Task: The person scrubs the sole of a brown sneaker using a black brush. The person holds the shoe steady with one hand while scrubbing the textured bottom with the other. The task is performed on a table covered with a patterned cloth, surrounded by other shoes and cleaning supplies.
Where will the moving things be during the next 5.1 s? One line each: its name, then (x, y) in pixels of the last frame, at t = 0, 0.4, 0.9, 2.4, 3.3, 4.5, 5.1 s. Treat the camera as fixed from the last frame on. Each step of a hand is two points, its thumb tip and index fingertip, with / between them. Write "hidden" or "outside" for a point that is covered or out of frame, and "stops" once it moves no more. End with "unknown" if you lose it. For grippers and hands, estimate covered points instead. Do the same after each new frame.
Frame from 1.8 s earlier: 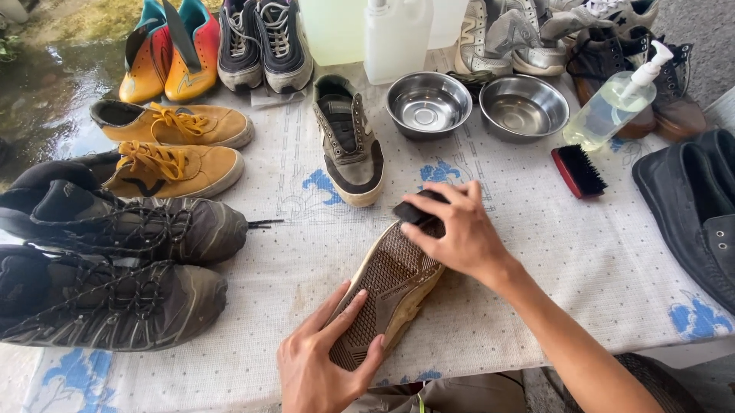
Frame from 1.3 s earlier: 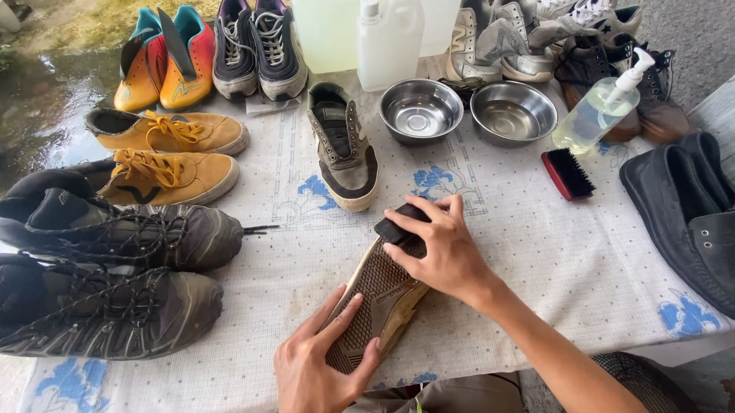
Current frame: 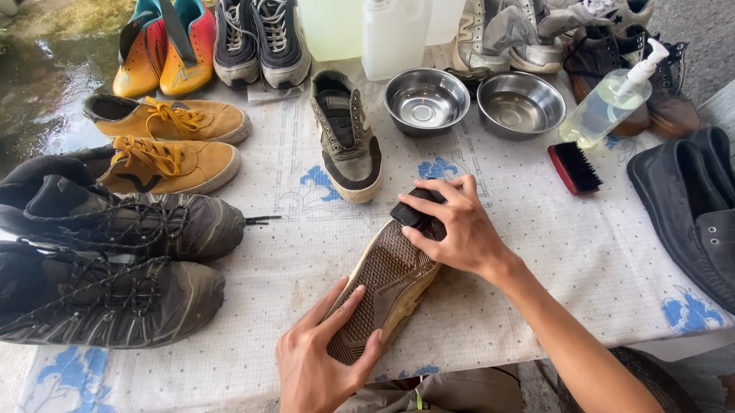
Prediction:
black scrubbing brush: (417, 209) (422, 240) (416, 238) (439, 252) (435, 260) (453, 248) (457, 234)
right hand: (405, 234)/(403, 198) (410, 272)/(404, 232) (399, 267)/(400, 227) (428, 287)/(423, 240) (424, 295)/(416, 251) (438, 283)/(438, 235) (443, 270)/(441, 225)

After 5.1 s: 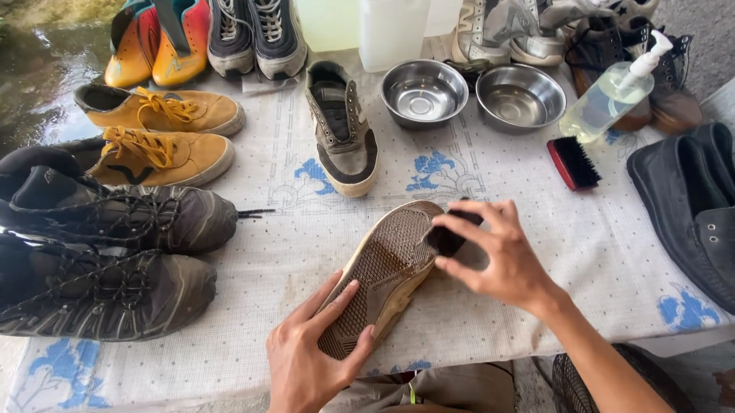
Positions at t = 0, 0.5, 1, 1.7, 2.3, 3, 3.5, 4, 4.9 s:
black scrubbing brush: (452, 231) (440, 208) (452, 211) (452, 205) (447, 213) (445, 213) (453, 211) (445, 218) (449, 202)
right hand: (438, 266)/(436, 221) (429, 237)/(422, 199) (446, 241)/(434, 205) (441, 237)/(432, 197) (445, 247)/(424, 214) (447, 246)/(427, 216) (454, 245)/(435, 215) (450, 254)/(431, 224) (440, 236)/(432, 199)

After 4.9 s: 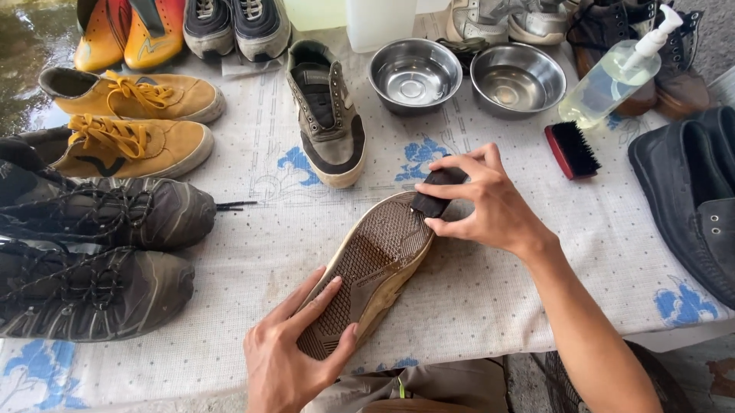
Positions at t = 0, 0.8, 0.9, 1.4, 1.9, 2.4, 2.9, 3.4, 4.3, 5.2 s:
black scrubbing brush: (438, 192) (433, 196) (438, 202) (432, 196) (428, 193) (434, 198) (434, 209) (408, 208) (386, 208) (372, 210)
right hand: (428, 227)/(420, 189) (428, 230)/(415, 194) (439, 240)/(419, 209) (432, 231)/(413, 202) (424, 228)/(410, 195) (437, 234)/(416, 204) (437, 245)/(415, 217) (399, 243)/(387, 206) (371, 235)/(368, 197) (353, 237)/(355, 200)

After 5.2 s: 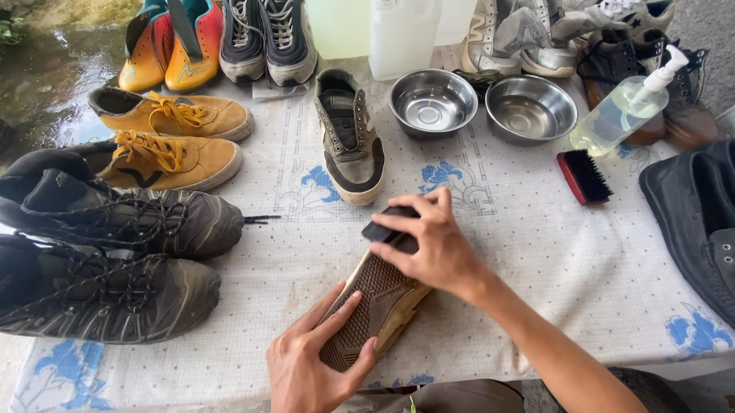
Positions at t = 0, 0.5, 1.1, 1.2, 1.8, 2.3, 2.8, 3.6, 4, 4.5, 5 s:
black scrubbing brush: (392, 227) (390, 227) (394, 223) (415, 211) (433, 222) (437, 250) (441, 271) (458, 252) (459, 247) (461, 220) (457, 253)
right hand: (373, 252)/(375, 217) (371, 250)/(375, 216) (374, 245)/(379, 214) (391, 225)/(402, 196) (412, 244)/(420, 204) (420, 286)/(423, 241) (429, 308)/(427, 263) (439, 291)/(440, 246) (452, 290)/(444, 246) (450, 256)/(445, 212) (448, 295)/(442, 253)

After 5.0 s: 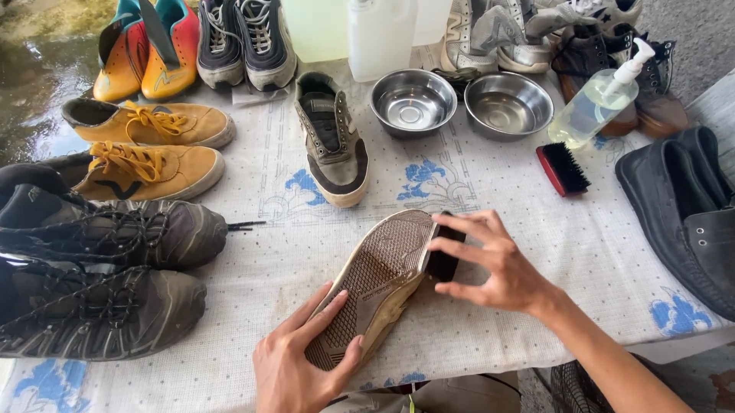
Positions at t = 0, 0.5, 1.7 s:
black scrubbing brush: (442, 250) (445, 247) (424, 107)
right hand: (436, 292)/(428, 250) (439, 286)/(428, 245) (405, 127)/(414, 98)

